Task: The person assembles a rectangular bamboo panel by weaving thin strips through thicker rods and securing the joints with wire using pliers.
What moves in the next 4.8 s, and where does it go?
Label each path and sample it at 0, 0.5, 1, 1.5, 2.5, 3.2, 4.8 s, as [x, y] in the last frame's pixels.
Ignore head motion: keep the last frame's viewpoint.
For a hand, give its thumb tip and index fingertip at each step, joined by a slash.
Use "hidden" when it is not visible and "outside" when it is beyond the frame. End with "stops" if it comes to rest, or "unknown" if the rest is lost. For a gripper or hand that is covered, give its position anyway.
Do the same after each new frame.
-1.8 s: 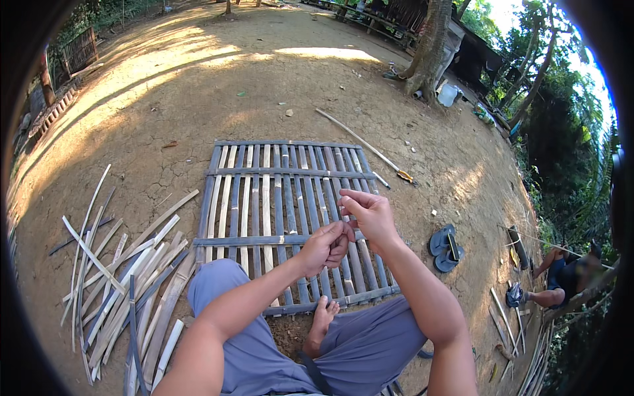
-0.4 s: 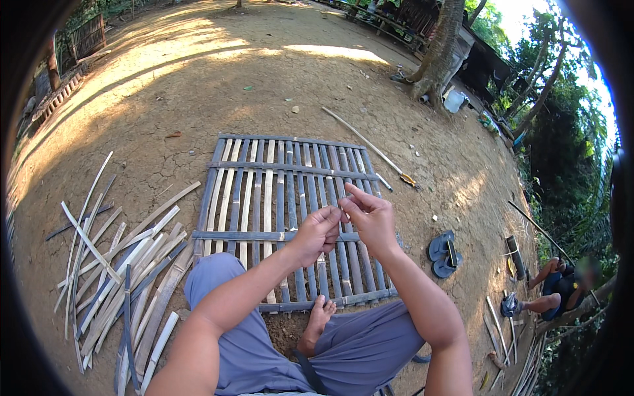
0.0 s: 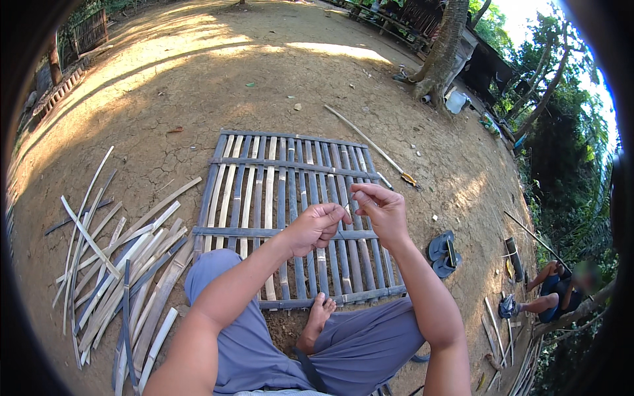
thin tie wire: [351, 211] [346, 206] [347, 208] [337, 206] [332, 212] [339, 222] [361, 188]
left hand: [341, 208]/[346, 222] [336, 202]/[340, 217] [340, 213]/[340, 225] [326, 212]/[323, 226] [318, 212]/[314, 228] [325, 227]/[319, 238] [322, 184]/[311, 184]
right hand: [357, 194]/[353, 185] [354, 196]/[357, 186] [357, 202]/[358, 198] [352, 210]/[352, 201] [357, 223]/[351, 211] [354, 234]/[359, 226] [396, 205]/[397, 204]

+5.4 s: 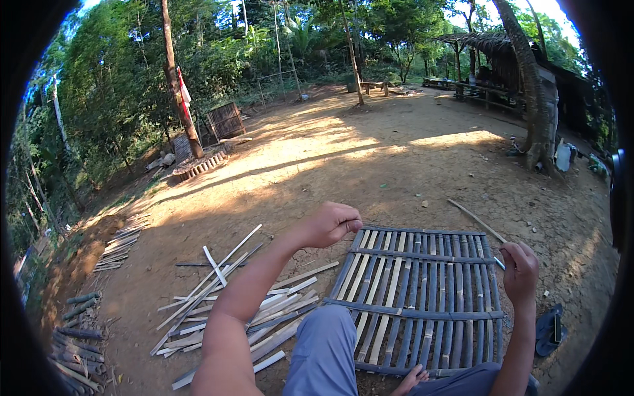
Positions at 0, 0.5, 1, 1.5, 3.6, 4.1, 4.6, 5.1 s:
thin tie wire: [426, 234] [406, 239] [394, 240] [400, 255] [387, 354] [374, 338] [472, 308] [389, 294]
left hand: [360, 227]/[356, 229] [302, 231]/[298, 235] [270, 233]/[267, 242] [266, 246]/[265, 253] [289, 347]/[291, 342] [302, 349]/[296, 345] [410, 316]/[424, 325] [326, 249]/[333, 249]
right hand: [506, 252]/[506, 250] [532, 248]/[532, 247] [558, 249]/[558, 244] [579, 251]/[577, 246] unknown

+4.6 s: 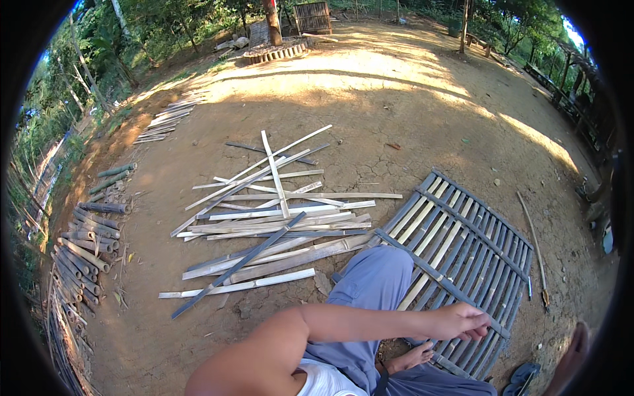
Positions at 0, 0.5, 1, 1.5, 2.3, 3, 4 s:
thin tie wire: [530, 332] [470, 271] [442, 252] [474, 245] [516, 296] [526, 300] [514, 289]
left hand: [483, 308]/[484, 321] [425, 187]/[433, 191] [359, 133]/[365, 136] [426, 155]/[432, 167] [511, 298]/[513, 296] [523, 307]/[525, 303] [481, 265]/[478, 275]

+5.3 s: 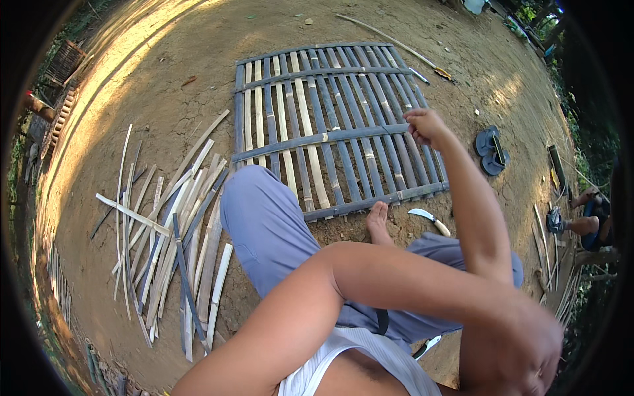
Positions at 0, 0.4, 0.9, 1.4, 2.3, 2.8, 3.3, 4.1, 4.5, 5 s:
thin tie wire: [436, 188] [343, 169] [333, 180] [325, 177] [334, 170] [326, 150] [327, 147] [334, 144] stops
left hand: [519, 350]/[525, 330] [341, 153]/[335, 151] [337, 168]/[336, 164] [315, 161]/[314, 160] [329, 169]/[320, 165] [322, 141]/[320, 133] [324, 136]/[326, 133] [331, 136]/[330, 134] [330, 143]/[330, 140] [332, 144]/[331, 147]
right hand: [410, 120]/[404, 119] [350, 182]/[347, 179] [328, 196]/[325, 197] [346, 191]/[339, 190] [341, 171]/[343, 175] [335, 165]/[337, 166] [335, 165]/[337, 166] [338, 158]/[338, 162] [343, 153]/[343, 154] [342, 154]/[341, 156]

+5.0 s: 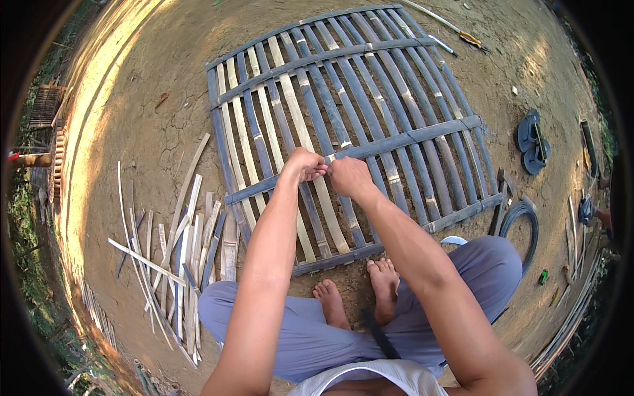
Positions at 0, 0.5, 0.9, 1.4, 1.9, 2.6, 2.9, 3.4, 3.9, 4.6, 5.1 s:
thin tie wire: [328, 166] [320, 164] [318, 163] [318, 162] [332, 150] [310, 163] [319, 162] [319, 163] [327, 168] [318, 164] [318, 163]
left hand: [324, 160]/[323, 165] [315, 167]/[316, 175] [317, 167]/[317, 176] [321, 168]/[318, 168] [310, 163]/[307, 168] [307, 163]/[305, 167] [314, 159]/[311, 162] [317, 156]/[311, 158] [329, 160]/[326, 158] [317, 173]/[313, 167] [313, 163]/[312, 162]
right hand: [338, 176]/[337, 177] [331, 161]/[327, 161] [330, 156]/[326, 156] [328, 167]/[326, 161] [348, 120]/[349, 117] [320, 162]/[319, 163] [325, 163]/[329, 162] [323, 170]/[328, 171] [309, 164]/[311, 170] [326, 155]/[328, 154] [328, 170]/[330, 170]

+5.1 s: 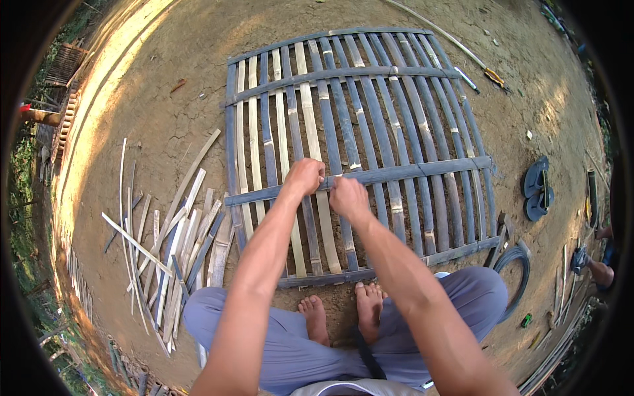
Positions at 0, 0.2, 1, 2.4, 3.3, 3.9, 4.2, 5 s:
thin tie wire: [327, 179] [338, 179] [325, 184] [319, 208] [302, 204] [304, 201] [303, 199] [307, 195]
dark metal pliers: hidden hidden [455, 356] [511, 305] [330, 175] [320, 165] [318, 166] [328, 166]
left hand: [321, 178]/[320, 177] [327, 173]/[329, 171] [321, 180]/[322, 175] [318, 234]/[323, 222] [280, 204]/[284, 202] [281, 194]/[286, 193] [280, 193]/[287, 194] [285, 194]/[289, 192]
right hand: [336, 188]/[337, 188] [326, 195]/[328, 194] [320, 200]/[321, 197] [500, 324]/[504, 326] [365, 155]/[362, 140] [349, 150]/[346, 140] [343, 154]/[343, 145] [344, 146]/[348, 142]

